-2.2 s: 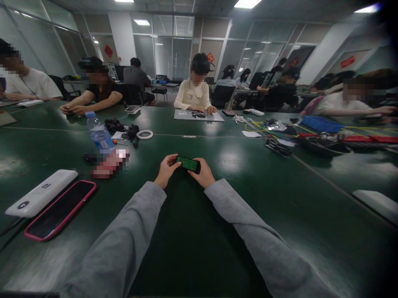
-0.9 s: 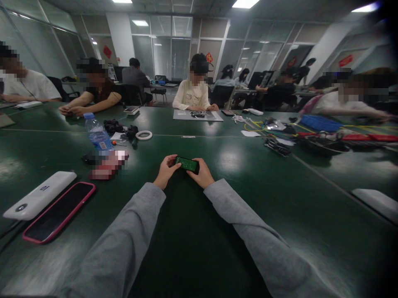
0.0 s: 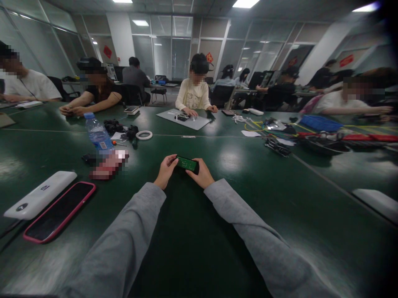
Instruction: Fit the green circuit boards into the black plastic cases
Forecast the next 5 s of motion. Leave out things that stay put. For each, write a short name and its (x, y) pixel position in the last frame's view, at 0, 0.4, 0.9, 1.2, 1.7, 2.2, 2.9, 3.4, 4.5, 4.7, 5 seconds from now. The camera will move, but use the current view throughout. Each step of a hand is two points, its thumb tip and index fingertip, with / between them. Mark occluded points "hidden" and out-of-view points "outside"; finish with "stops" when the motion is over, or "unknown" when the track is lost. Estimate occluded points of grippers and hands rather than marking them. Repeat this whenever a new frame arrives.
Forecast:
right hand: (188, 171)/(192, 161) (188, 171)/(192, 161) (188, 171)/(193, 161) (189, 171)/(193, 161) (189, 171)/(193, 161) (189, 171)/(193, 161) (192, 170)/(198, 159) (191, 170)/(200, 155) stops

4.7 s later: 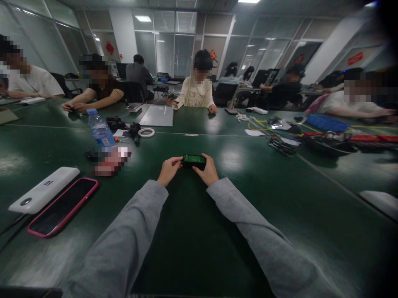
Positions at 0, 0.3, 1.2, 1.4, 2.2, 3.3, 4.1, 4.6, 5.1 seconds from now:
green circuit board: (194, 159) (194, 158) (187, 159) hidden hidden (174, 161) stops
black plastic case: (194, 162) (194, 161) (189, 157) (181, 161) (183, 162) (192, 158) (194, 159) (197, 159) (199, 158)
left hand: (181, 162)/(184, 157) (181, 162)/(182, 156) (176, 152)/(187, 159) (173, 153)/(188, 158) (176, 153)/(181, 154) (167, 154)/(179, 153) stops
right hand: (195, 167)/(202, 154) (197, 165)/(204, 154) (193, 170)/(186, 160) (187, 175)/(174, 171) (181, 176)/(182, 157) (190, 167)/(197, 153) (194, 165)/(199, 156) (200, 163)/(205, 156) (203, 162)/(206, 157)

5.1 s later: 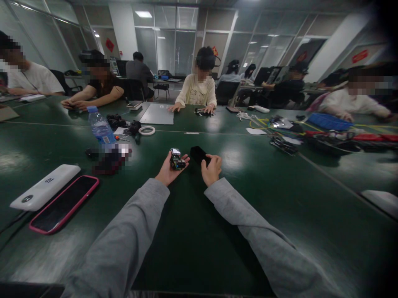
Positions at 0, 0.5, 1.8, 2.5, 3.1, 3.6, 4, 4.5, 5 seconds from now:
green circuit board: (177, 160) (176, 161) (181, 170) (182, 168) (172, 159) stops
left hand: (171, 151)/(180, 153) (174, 152)/(188, 156) (184, 157)/(194, 164) (183, 156)/(191, 165) (169, 150)/(181, 153) stops
right hand: (204, 161)/(207, 156) (205, 161)/(208, 152) (190, 169)/(187, 157) (191, 167)/(192, 156) (198, 161)/(204, 150) (202, 164)/(208, 153) (200, 164)/(201, 151) (197, 164)/(203, 153) (195, 167)/(198, 154)

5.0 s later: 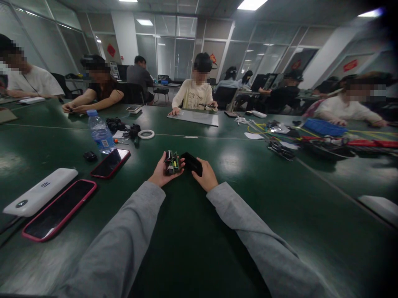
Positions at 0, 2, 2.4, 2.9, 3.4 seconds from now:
green circuit board: (173, 163) (174, 163) (170, 160) (173, 160) (191, 159)
black plastic case: (192, 164) (326, 188) stops
left hand: (167, 153)/(178, 156) (167, 153)/(178, 157) (164, 154)/(178, 159) (158, 154)/(172, 157) (168, 154)/(182, 155)

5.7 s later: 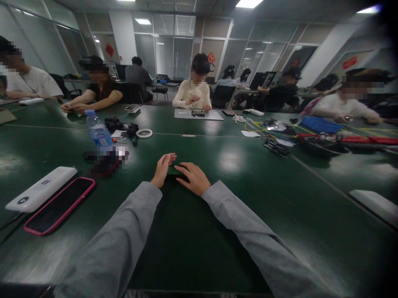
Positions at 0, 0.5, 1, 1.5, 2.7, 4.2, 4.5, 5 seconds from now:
green circuit board: (175, 170) (179, 168) (179, 168) (183, 166) (183, 165) (188, 170) stops
black plastic case: (177, 171) (178, 170) (178, 170) (182, 167) (183, 166) (186, 172) (185, 171) (186, 168)
left hand: (170, 154)/(174, 154) (171, 155)/(178, 157) (170, 153)/(177, 155) (172, 156)/(177, 154) (170, 156)/(175, 153) (181, 163)/(181, 158) stops
right hand: (181, 178)/(177, 166) (181, 178)/(182, 162) (181, 177)/(184, 161) (184, 173)/(189, 161) (187, 174)/(187, 162) (191, 165)/(187, 162) (188, 168)/(185, 162) (184, 175)/(185, 161)

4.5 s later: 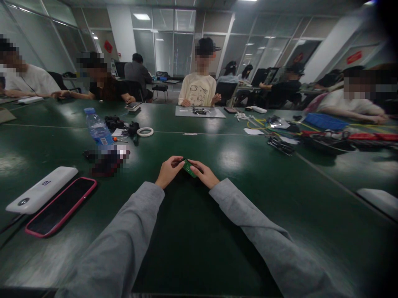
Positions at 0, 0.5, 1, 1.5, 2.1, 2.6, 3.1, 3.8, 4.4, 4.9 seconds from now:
right hand: (192, 168)/(188, 161) (187, 175)/(188, 160) (187, 177)/(190, 162) (188, 173)/(192, 160) stops

